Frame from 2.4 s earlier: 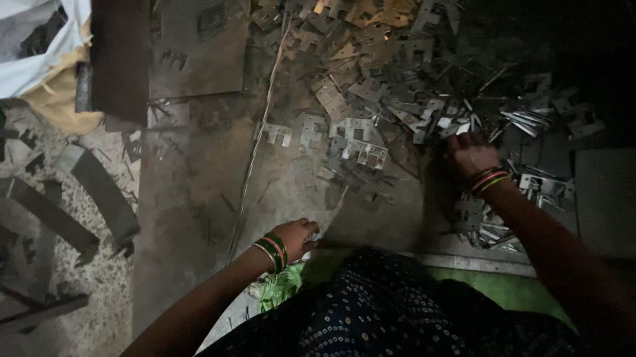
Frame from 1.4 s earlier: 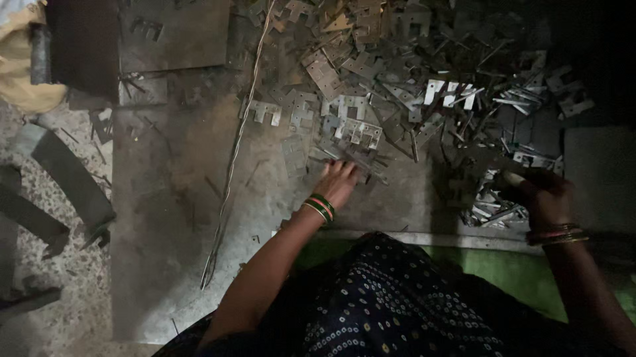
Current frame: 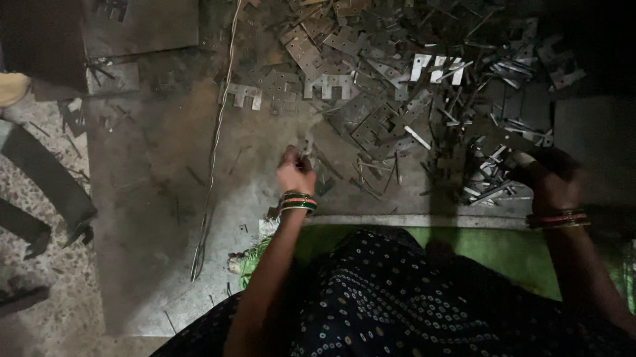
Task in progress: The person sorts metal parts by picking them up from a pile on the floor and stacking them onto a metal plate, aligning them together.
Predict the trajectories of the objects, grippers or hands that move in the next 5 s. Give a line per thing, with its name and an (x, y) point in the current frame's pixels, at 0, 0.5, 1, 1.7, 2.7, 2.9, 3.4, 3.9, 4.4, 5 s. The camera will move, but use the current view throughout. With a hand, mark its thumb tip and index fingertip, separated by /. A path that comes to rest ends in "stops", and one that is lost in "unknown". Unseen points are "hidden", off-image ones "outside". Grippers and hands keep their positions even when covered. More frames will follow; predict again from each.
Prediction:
stack of E-shaped metal plates: (303, 154) (310, 169) (283, 137) (300, 147) (384, 149) (388, 155) (345, 170) (333, 176) (337, 174) (343, 187)
E-shaped metal plate: (494, 139) (485, 145) (496, 153) (380, 192) (456, 145) (434, 146) hidden hidden hidden hidden
left hand: (303, 159)/(299, 154) (317, 178)/(312, 174) (285, 134)/(276, 131) (301, 145)/(297, 138) (377, 155)/(379, 147) (380, 151)/(385, 148) (353, 170)/(344, 164) (335, 180)/(319, 160) (339, 178)/(333, 158) (340, 184)/(335, 169)
right hand: (524, 159)/(525, 160) (515, 163)/(518, 164) (519, 174)/(521, 170) (395, 209)/(397, 197) (467, 175)/(482, 178) (452, 185)/(455, 180) (426, 156)/(407, 137) (413, 131)/(397, 120) (466, 131)/(470, 121) (380, 121)/(374, 107)

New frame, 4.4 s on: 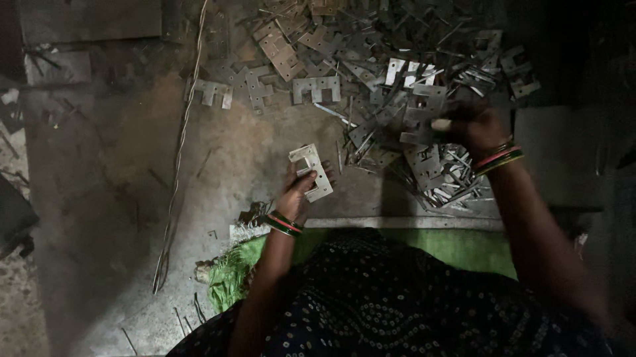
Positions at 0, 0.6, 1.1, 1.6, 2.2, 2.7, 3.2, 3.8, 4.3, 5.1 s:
stack of E-shaped metal plates: (311, 173) (317, 185) (293, 182) (287, 180) (270, 179) (280, 182) (280, 184) (279, 184) (275, 188) (266, 190)
E-shaped metal plate: (316, 88) (316, 88) (321, 98) (296, 140) hidden hidden hidden hidden hidden hidden
left hand: (313, 177)/(307, 155) (314, 182)/(308, 167) (293, 186)/(291, 175) (281, 175)/(280, 166) (243, 177)/(262, 161) (252, 176)/(280, 167) (265, 181)/(275, 170) (245, 172)/(280, 165) (250, 176)/(271, 169) (223, 183)/(265, 172)
right hand: (437, 130)/(441, 121) (355, 119)/(349, 103) (348, 119)/(344, 96) (316, 145)/(319, 129) (329, 124)/(319, 107) (317, 131)/(299, 129) (309, 104)/(326, 95) (291, 129)/(292, 115) (327, 157)/(330, 155) (320, 172)/(304, 145)

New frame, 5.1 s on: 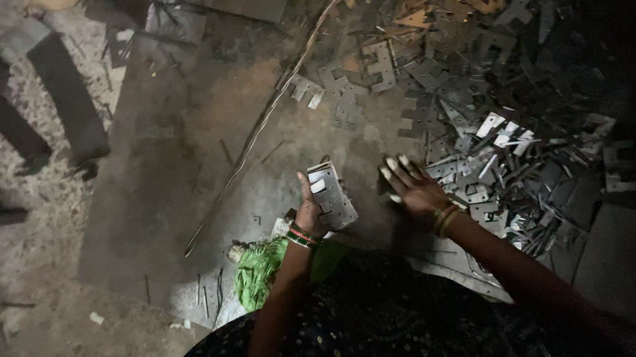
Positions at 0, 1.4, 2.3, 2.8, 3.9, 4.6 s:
stack of E-shaped metal plates: (332, 196) (331, 203) (338, 193) (365, 190) (400, 183) (426, 175)
E-shaped metal plate: (415, 114) (390, 136) hidden hidden hidden hidden
shiny E-shaped metal plate: (505, 132) (505, 132) (525, 124) (533, 129) hidden hidden
left hand: (296, 177)/(336, 179) (303, 181)/(332, 180) (312, 173)/(345, 178) (350, 168)/(377, 173) (408, 155)/(407, 147) (449, 141)/(462, 149)
right hand: (386, 197)/(380, 167) (385, 146)/(401, 137) (492, 153)/(505, 127) (514, 140)/(515, 150) (497, 181)/(504, 168) (464, 204)/(465, 196)

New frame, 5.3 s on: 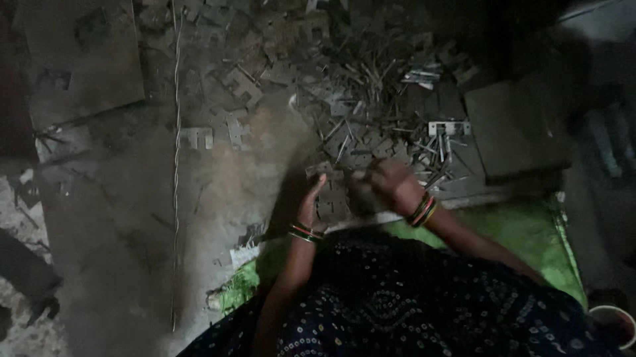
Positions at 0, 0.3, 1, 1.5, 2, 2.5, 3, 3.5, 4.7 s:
stack of E-shaped metal plates: (329, 192) (324, 197) (299, 206) (291, 209) (284, 213) (278, 215) (275, 217) (277, 214) (262, 223)
E-shaped metal plate: hidden hidden hidden hidden (300, 138) (297, 175) hidden hidden hidden
E-shaped metal plate: hidden hidden hidden hidden hidden hidden hidden (305, 154) (269, 197)
left hand: (321, 178)/(335, 176) (320, 188)/(323, 180) (287, 194)/(295, 191) (274, 196)/(284, 192) (266, 203)/(277, 197) (256, 207)/(275, 201) (258, 205)/(274, 199) (263, 207)/(277, 203) (230, 213)/(265, 202)
right hand: (375, 188)/(367, 178) (388, 148)/(381, 137) (340, 164)/(342, 161) (355, 150)/(351, 137) (319, 143)/(294, 133) (302, 166)/(296, 140) (330, 151)/(310, 135) (332, 152)/(333, 144) (285, 179)/(272, 170)

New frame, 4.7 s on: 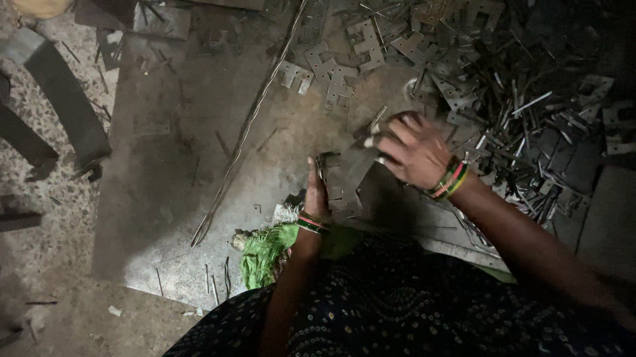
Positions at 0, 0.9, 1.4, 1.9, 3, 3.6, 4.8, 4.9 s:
stack of E-shaped metal plates: (333, 183) (355, 181) (385, 178) (411, 183) (383, 180) (386, 181) (396, 192) (398, 194)
E-shaped metal plate: hidden hidden hidden hidden hidden hidden (495, 180) (466, 183)
left hand: (308, 158)/(345, 162) (330, 157)/(358, 159) (382, 161)/(386, 157) (404, 155)/(416, 157) (368, 151)/(388, 152) (369, 152)/(389, 154) (391, 161)/(397, 157) (392, 159)/(404, 162)
right hand: (384, 152)/(377, 137) (461, 135)/(466, 116) (531, 166)/(539, 154) (517, 178)/(523, 167) (517, 129)/(530, 114) (486, 166)/(500, 165) (537, 155)/(542, 130) (501, 159)/(500, 132)

